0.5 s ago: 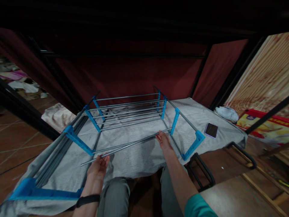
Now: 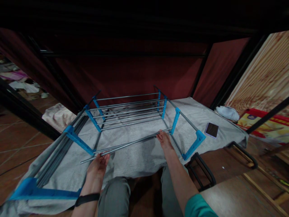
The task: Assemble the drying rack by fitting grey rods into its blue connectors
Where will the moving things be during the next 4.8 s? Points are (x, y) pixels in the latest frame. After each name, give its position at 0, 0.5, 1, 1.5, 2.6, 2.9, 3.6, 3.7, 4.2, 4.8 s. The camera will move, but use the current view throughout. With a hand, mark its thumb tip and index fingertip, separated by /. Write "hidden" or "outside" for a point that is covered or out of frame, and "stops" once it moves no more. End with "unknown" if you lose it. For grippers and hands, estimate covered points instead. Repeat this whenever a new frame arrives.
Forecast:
grey metal rod: (131, 143) (128, 141) (131, 136) (132, 135) (131, 136) (132, 137) (130, 137) (131, 137) (132, 136) (133, 136)
left hand: (101, 155)/(102, 154) (99, 148)/(99, 148) (97, 139)/(98, 143) (100, 136)/(94, 137) (91, 139)/(89, 142) (92, 142)/(90, 145) (91, 144)/(91, 146) (91, 144)/(91, 147) (88, 147)/(83, 144) (87, 146)/(85, 144)
right hand: (160, 131)/(162, 132) (160, 131)/(163, 132) (157, 131)/(158, 131) (158, 131)/(157, 130) (158, 131)/(157, 131) (157, 131)/(157, 131) (117, 143)/(114, 139) (115, 144)/(111, 140) (118, 141)/(109, 140) (119, 140)/(109, 140)

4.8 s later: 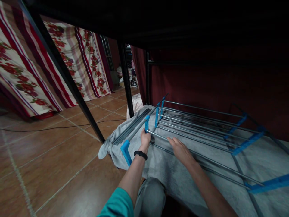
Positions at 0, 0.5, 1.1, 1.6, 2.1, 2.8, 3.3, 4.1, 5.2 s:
left hand: (150, 133)/(149, 131) (150, 131)/(149, 130) (150, 135)/(149, 131) (149, 138)/(150, 134) (150, 139)/(150, 135) (151, 138)/(151, 135) (153, 137)/(151, 134) (153, 135)/(151, 136) (151, 133)/(151, 132)
right hand: (176, 145)/(166, 139) (176, 145)/(167, 139) (176, 146)/(166, 140) (176, 149)/(167, 143) (176, 150)/(168, 144) (174, 149)/(167, 144) (220, 166)/(215, 157) (268, 185)/(267, 181) (270, 181)/(267, 184)

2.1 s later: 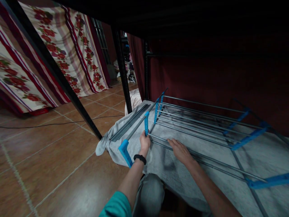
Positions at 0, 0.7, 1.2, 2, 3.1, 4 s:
drying rack with blue connectors: (193, 135) (192, 135) (192, 131) (198, 131) (197, 130) (196, 138)
left hand: (149, 135)/(149, 131) (149, 135)/(149, 132) (152, 134)/(150, 131) (151, 132)/(149, 132) (150, 130)/(150, 129) (163, 156)/(164, 150)
right hand: (176, 147)/(167, 141) (173, 146)/(166, 141) (221, 163)/(216, 154) (269, 181)/(267, 177) (271, 177)/(267, 180) (258, 187)/(270, 187)

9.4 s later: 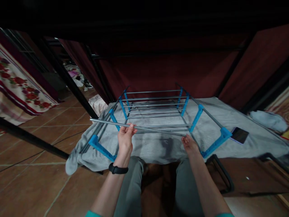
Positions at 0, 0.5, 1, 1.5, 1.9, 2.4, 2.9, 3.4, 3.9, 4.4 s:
grey metal rod: (144, 128) (141, 127) (131, 123) (135, 109) (151, 122) (152, 132) (150, 134) (152, 134) (160, 133) (159, 134)
left hand: (134, 124)/(131, 125) (139, 125)/(133, 124) (147, 124)/(142, 122) (153, 129)/(150, 123) (142, 134)/(145, 129) (138, 140)/(141, 137) (135, 140)/(137, 138) (130, 138)/(132, 136) unknown
right hand: (185, 135)/(188, 137) (185, 133)/(188, 135) (178, 136)/(178, 134) (164, 146)/(162, 145) (168, 134)/(166, 133) (179, 121)/(179, 120) (182, 121)/(184, 125) (188, 124)/(190, 128) (194, 132)/(194, 131) (193, 134)/(194, 133)

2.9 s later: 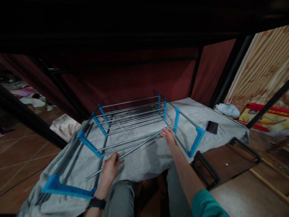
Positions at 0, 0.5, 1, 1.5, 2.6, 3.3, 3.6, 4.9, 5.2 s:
grey metal rod: (135, 149) (137, 148) (146, 145) (145, 146) (143, 145) (139, 145) (138, 145) (144, 144) (146, 144)
left hand: (118, 161)/(120, 158) (111, 160)/(114, 158) unknown
right hand: (164, 127)/(167, 131) (171, 129)/(173, 132) (177, 135)/(177, 134) (177, 137)/(177, 136) (177, 140)/(181, 137) (175, 134)/(178, 132) (174, 132)/(177, 131) (172, 136)/(174, 136) (172, 137)/(173, 136)

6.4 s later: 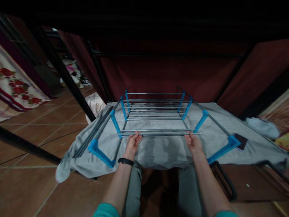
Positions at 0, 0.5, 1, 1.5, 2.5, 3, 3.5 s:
left hand: (139, 134)/(137, 133) (137, 135)/(137, 133) (137, 134)/(136, 134) (138, 135)/(138, 133) (135, 129)/(135, 128) stops
right hand: (190, 134)/(193, 134) (192, 131)/(193, 130) (195, 130)/(195, 130) (195, 130)/(196, 133) (196, 143)/(200, 141) (197, 139)/(199, 139) (197, 137)/(198, 138)

